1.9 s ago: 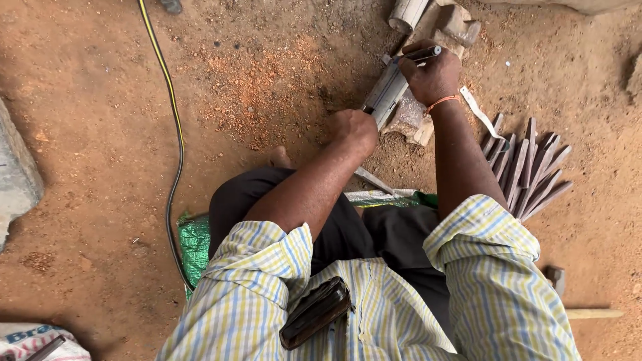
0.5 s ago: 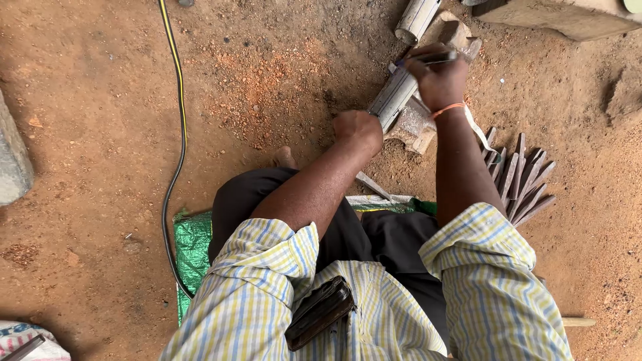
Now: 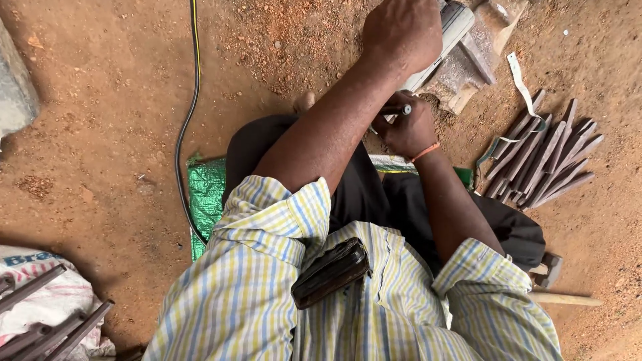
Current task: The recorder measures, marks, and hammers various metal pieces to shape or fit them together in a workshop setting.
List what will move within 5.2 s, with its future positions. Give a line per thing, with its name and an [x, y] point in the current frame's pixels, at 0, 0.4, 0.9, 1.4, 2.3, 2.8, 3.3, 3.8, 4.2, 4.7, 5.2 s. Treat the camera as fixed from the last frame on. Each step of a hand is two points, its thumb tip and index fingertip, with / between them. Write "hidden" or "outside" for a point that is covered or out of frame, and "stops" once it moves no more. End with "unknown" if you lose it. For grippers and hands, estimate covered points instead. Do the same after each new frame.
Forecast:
black marker with blue tip: [396, 109] [391, 97] [469, 121] [469, 162] [491, 184] [482, 201] [507, 123] [513, 103] [573, 93] [526, 220] [515, 230]
gray metal pipe with square holes: [441, 42] [439, 39] [408, 69] [410, 83] [396, 123] [423, 166] [404, 93] [388, 64] [362, 52] [363, 73] [363, 77]
tapered square metal bar: [478, 60] [476, 58] [469, 57] [478, 72] [459, 149] [438, 173] [456, 91] [470, 66] outside outside outside
tapered square metal bar: [396, 146] [393, 142] [390, 144] [384, 149] [390, 163] [400, 148] [410, 132] [392, 128] [395, 118] [372, 64] [381, 71]
left hand: [422, 14]/[419, 8] [425, 19]/[418, 4] [418, 50]/[418, 31] [442, 91]/[406, 58] [395, 156]/[399, 101] [432, 190]/[475, 130] [439, 95]/[392, 21] [415, 79]/[387, 47] [383, 15]/[356, 0] [371, 14]/[372, 17] [373, 21]/[376, 34]
right hand: [371, 120]/[376, 103] [367, 110]/[377, 97] [447, 117]/[455, 102] [462, 157]/[474, 144] [475, 180]/[493, 168] [463, 196]/[481, 188] [490, 119]/[505, 110] [492, 94]/[510, 84] [558, 79]/[580, 50] [523, 222]/[538, 182] [502, 220]/[525, 199]

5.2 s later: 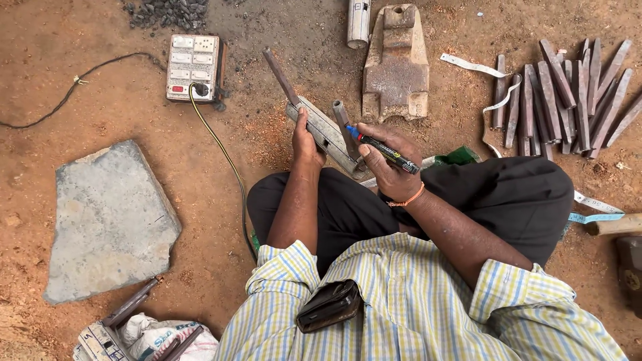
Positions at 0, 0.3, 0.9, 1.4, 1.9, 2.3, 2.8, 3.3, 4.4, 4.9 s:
black marker with blue tip: [383, 149] [399, 137] [519, 111] [473, 93] [467, 98] [412, 166] [431, 130] [433, 107] [354, 92] [344, 107]
gray metal pipe with square holes: [326, 135] [331, 138] [331, 86] [328, 71] [304, 80] [359, 95] stops
tapered square metal bar: [282, 78] [284, 77] [381, 27] [365, 75] [347, 78] [322, 118] stops
tapered square metal bar: [344, 125] [353, 130] [364, 159] [304, 154] [264, 96] [343, 144] stops
left hand: [301, 109]/[318, 111] [305, 109]/[318, 113] [352, 58]/[338, 64] [343, 90]/[328, 72] [332, 95]/[316, 67] [255, 170]/[255, 167] [311, 237]/[313, 234] [278, 219]/[273, 214] [459, 78]/[450, 68] unknown
right hand: [361, 149]/[361, 128] [380, 132]/[379, 113] [506, 98]/[505, 82] [457, 85]/[459, 76] [448, 94]/[450, 86] [410, 168]/[406, 164] [423, 143]/[431, 134] [419, 126]/[435, 109] [336, 104]/[336, 97] unknown

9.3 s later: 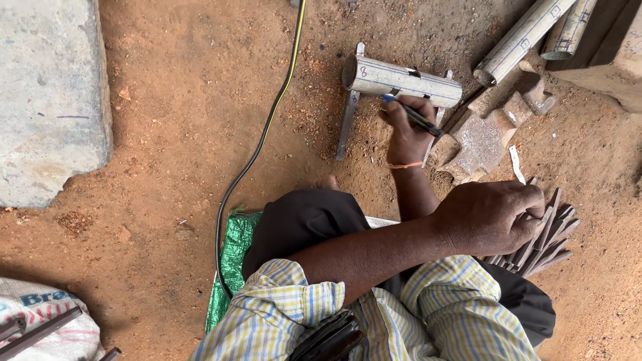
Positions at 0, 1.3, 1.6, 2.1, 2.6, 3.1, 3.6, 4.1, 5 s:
black marker with blue tip: [414, 116] [468, 112] [464, 114] [453, 139] [448, 133] [447, 135] [440, 156] [458, 167] [490, 187]
left hand: [539, 221]/[531, 216] [470, 236]/[467, 233] [468, 238]/[466, 233] [466, 237]/[462, 233] [461, 236]/[457, 231] [459, 234]/[455, 231] [452, 193]/[451, 170] [489, 193]/[486, 176] [430, 186]/[432, 173]
right hand: [396, 102]/[404, 103] [449, 100]/[453, 101] [444, 102]/[449, 103] [440, 124]/[445, 126] [432, 117]/[435, 117] [427, 121]/[430, 122] [452, 142]/[435, 128] [426, 153]/[407, 142] [480, 176]/[478, 165]

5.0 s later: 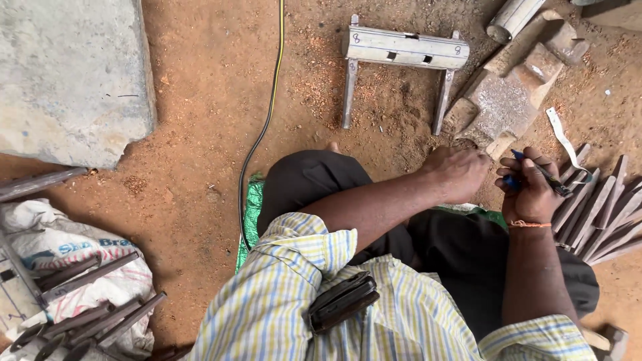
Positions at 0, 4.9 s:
black marker with blue tip: [543, 173] [626, 152]
blue marker cap: [510, 182] [581, 158]
left hand: [467, 174]/[471, 161] [321, 186]/[275, 157]
right hand: [529, 161]/[527, 150] [604, 139]/[616, 124]

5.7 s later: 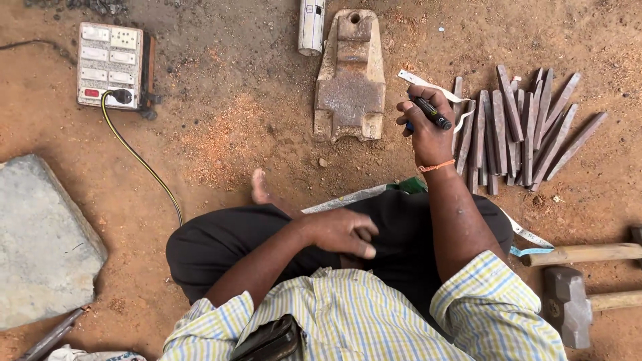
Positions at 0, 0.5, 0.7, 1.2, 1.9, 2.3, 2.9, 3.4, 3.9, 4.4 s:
black marker with blue tip: [429, 111] [426, 115] [426, 118] [429, 110] [424, 112] [424, 114] [424, 110] [383, 146] [363, 236] [344, 261]
blue marker cap: [409, 127] [410, 127] [410, 126] [410, 126] [408, 131] [407, 132] [408, 129] [344, 168] [301, 214] [301, 235]
gray metal pipe with square holes: [312, 26] outside outside [257, 71] [219, 45] [226, 61] [224, 63] [191, 100] stops
left hand: [369, 247]/[366, 225] [335, 47]/[292, 29] [336, 41]/[296, 15] [215, 88]/[224, 98] [192, 75]/[197, 99] [213, 102]/[182, 75] [210, 98]/[172, 60] [324, 158]/[337, 150] [290, 210]/[309, 199] [302, 238]/[311, 232]
right hand: [406, 105]/[411, 92] [404, 109]/[407, 96] [406, 112]/[409, 100] [403, 108]/[406, 95] [402, 113]/[404, 100] [401, 114]/[403, 101] [403, 110]/[404, 97] [367, 142]/[362, 118] [347, 236]/[348, 221] [328, 271]/[320, 249]

